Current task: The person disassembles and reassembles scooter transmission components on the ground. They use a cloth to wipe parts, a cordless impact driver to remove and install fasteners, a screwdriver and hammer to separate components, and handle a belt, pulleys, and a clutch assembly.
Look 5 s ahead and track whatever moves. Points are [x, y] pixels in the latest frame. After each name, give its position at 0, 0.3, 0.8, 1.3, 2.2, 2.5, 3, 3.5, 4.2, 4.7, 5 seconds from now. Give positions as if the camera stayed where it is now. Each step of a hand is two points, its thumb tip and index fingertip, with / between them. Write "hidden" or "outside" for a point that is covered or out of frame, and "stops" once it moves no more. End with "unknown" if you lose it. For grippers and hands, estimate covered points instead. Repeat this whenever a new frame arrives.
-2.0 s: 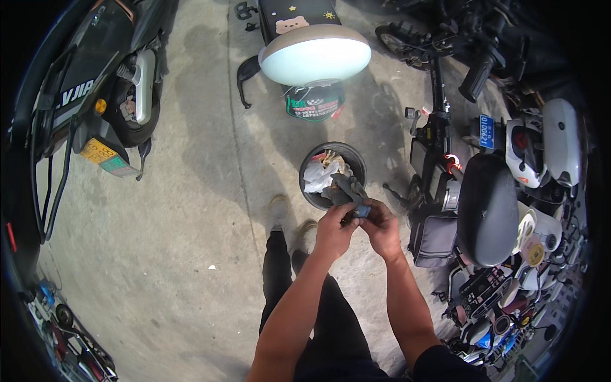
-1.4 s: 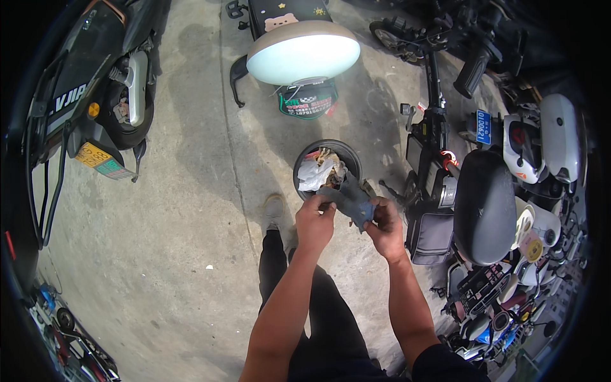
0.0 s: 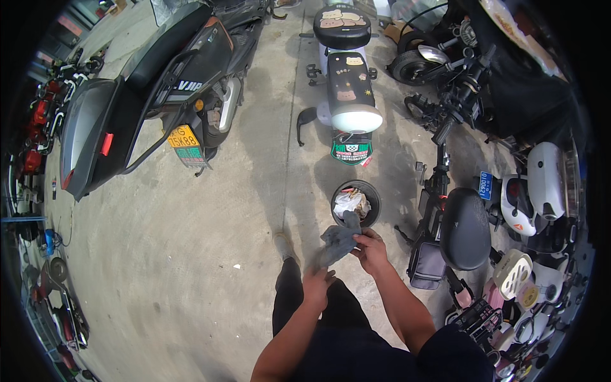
grey-blue glove used as a rag: [340, 240] [358, 226] [355, 246] [217, 223] [99, 230] [86, 250] [75, 272] [77, 302] [83, 331] [87, 340] [89, 345]
left hand: [324, 268]/[323, 261] [278, 282]/[279, 278] [201, 331]/[203, 328] [165, 326]/[169, 326] [131, 321]/[136, 321] [114, 322]/[118, 321] [114, 323]/[116, 322] [111, 350]/[115, 351] [115, 364]/[116, 362] [113, 377]/[116, 378] [115, 378]/[117, 378]
right hand: [355, 236]/[354, 232] [366, 236]/[366, 232] [361, 241]/[365, 237] [226, 223]/[227, 220] [95, 224]/[96, 222] [88, 238]/[89, 237] [73, 269]/[73, 268] [77, 293]/[77, 292] [81, 328]/[81, 327] [87, 337]/[87, 337] [87, 343]/[87, 342]

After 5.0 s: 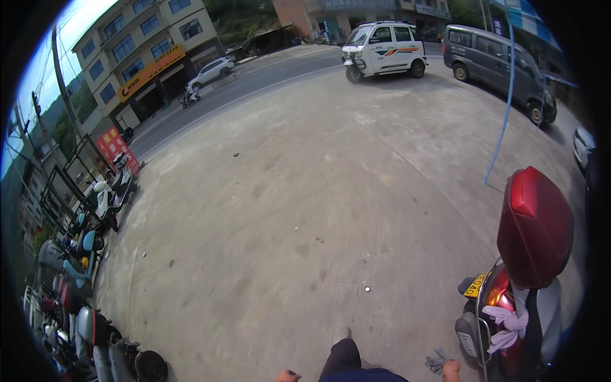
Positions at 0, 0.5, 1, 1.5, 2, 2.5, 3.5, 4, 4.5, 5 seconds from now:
grey-blue glove used as a rag: [437, 362] [431, 327] [443, 285] [465, 261] [481, 246] [512, 248] [513, 271] [516, 282] [510, 286] [526, 276]
left hand: [301, 376]/[296, 380] [328, 269]/[324, 271] [371, 212]/[370, 214] [423, 175]/[421, 176] [489, 169]/[488, 170] [521, 180]/[520, 181] [543, 246]/[543, 247] [536, 263]/[535, 270] [530, 272]/[530, 276] [529, 279]/[529, 276]
right hand: [444, 364]/[445, 362] [438, 330]/[438, 329] [445, 287]/[446, 291] [470, 258]/[468, 263] [483, 249]/[481, 252] [512, 246]/[511, 250] [511, 265]/[510, 270] [523, 272]/[521, 277] [508, 285]/[506, 288] [526, 272]/[527, 276]

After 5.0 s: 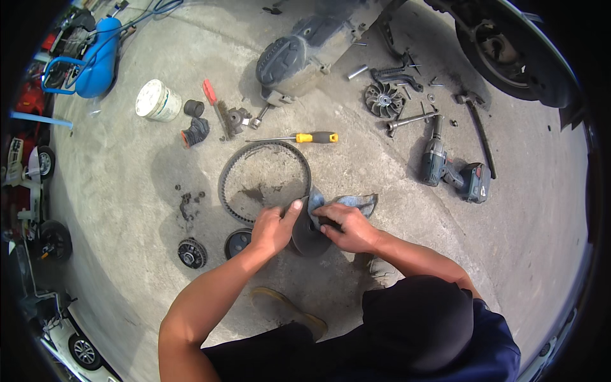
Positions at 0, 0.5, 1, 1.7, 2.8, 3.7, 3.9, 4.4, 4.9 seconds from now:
grey-blue glove used as a rag: [342, 204] [343, 211] [331, 231] [325, 197] [332, 219] [340, 235] [353, 213] [340, 220] [337, 216]
clutch and pulley assembly: [308, 229] [313, 222] [312, 223] [308, 223] [311, 224] [315, 221] [313, 226] [312, 224] [317, 217]
right hand: [324, 228]/[314, 212] [323, 226]/[325, 221] [324, 237]/[326, 232] [307, 221]/[305, 216] [331, 248]/[327, 241] [326, 208]/[330, 205] [308, 203]/[310, 199] [327, 254]/[324, 248] [314, 237]/[317, 231]

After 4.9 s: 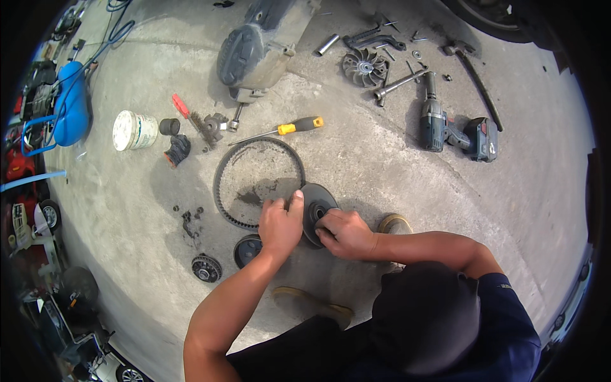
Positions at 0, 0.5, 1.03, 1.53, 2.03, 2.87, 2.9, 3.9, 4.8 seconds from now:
grey-blue glove used as a rag: [338, 210] [332, 208] [347, 198] [358, 218] [368, 203] stops
clutch and pulley assembly: [316, 214] [314, 217] [315, 216] [321, 217] [329, 227] [333, 222] [332, 218] [308, 207] [308, 208]
left hand: [299, 194]/[288, 210] [295, 198]/[285, 213] [295, 197]/[285, 213] [309, 200]/[294, 213] [339, 237]/[315, 237] [342, 258]/[305, 206] [340, 253]/[302, 202] [321, 236]/[291, 193] [249, 272]/[237, 260]
right hand: [319, 232]/[321, 225] [332, 237]/[329, 233] [333, 222]/[329, 215] [361, 194]/[362, 187] [353, 213]/[354, 218] [361, 233]/[346, 210] [359, 230]/[343, 206] [363, 223]/[364, 199] [359, 200]/[356, 185]

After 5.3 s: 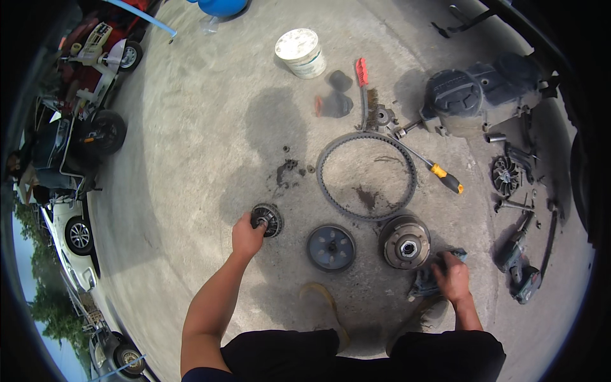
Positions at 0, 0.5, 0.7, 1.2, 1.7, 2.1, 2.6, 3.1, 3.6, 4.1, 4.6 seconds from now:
large black socket: [340, 81] [340, 81] [340, 81] [340, 81] [332, 88] [380, 209] [407, 244] [405, 252] [403, 245] [400, 250] [410, 250]
left hand: [264, 225]/[255, 214] [266, 228]/[257, 215] [263, 228]/[254, 214] [318, 116]/[308, 99] [332, 93]/[318, 78] [372, 229]/[377, 200] [389, 257]/[412, 243] [388, 260]/[412, 240] [387, 258]/[407, 229] [378, 261]/[393, 238] [388, 260]/[411, 244]

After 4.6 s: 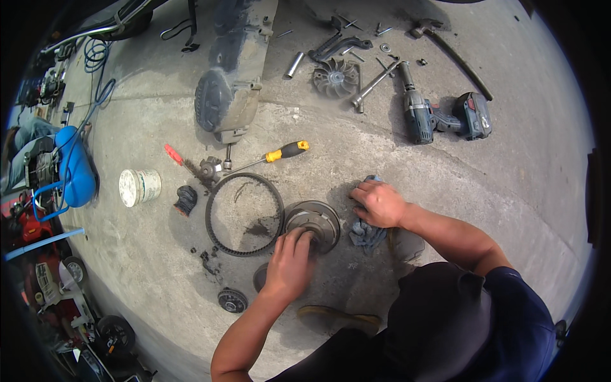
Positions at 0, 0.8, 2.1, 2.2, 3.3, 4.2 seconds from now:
large black socket: [307, 241] [306, 244] [303, 238] [314, 234] [332, 227] [345, 219]
cordless impact driver: [442, 119] [442, 119] [385, 211] [396, 219] [368, 226] [386, 215]
left hand: [310, 257]/[309, 232] [302, 258]/[307, 230] [311, 251]/[292, 223] [323, 246]/[298, 225] [341, 233]/[310, 218] [345, 234]/[311, 218]
right hand: [358, 212]/[355, 198] [395, 162]/[392, 146] [389, 233]/[393, 214] [394, 241]/[392, 227] [369, 243]/[366, 213] [386, 236]/[379, 217]

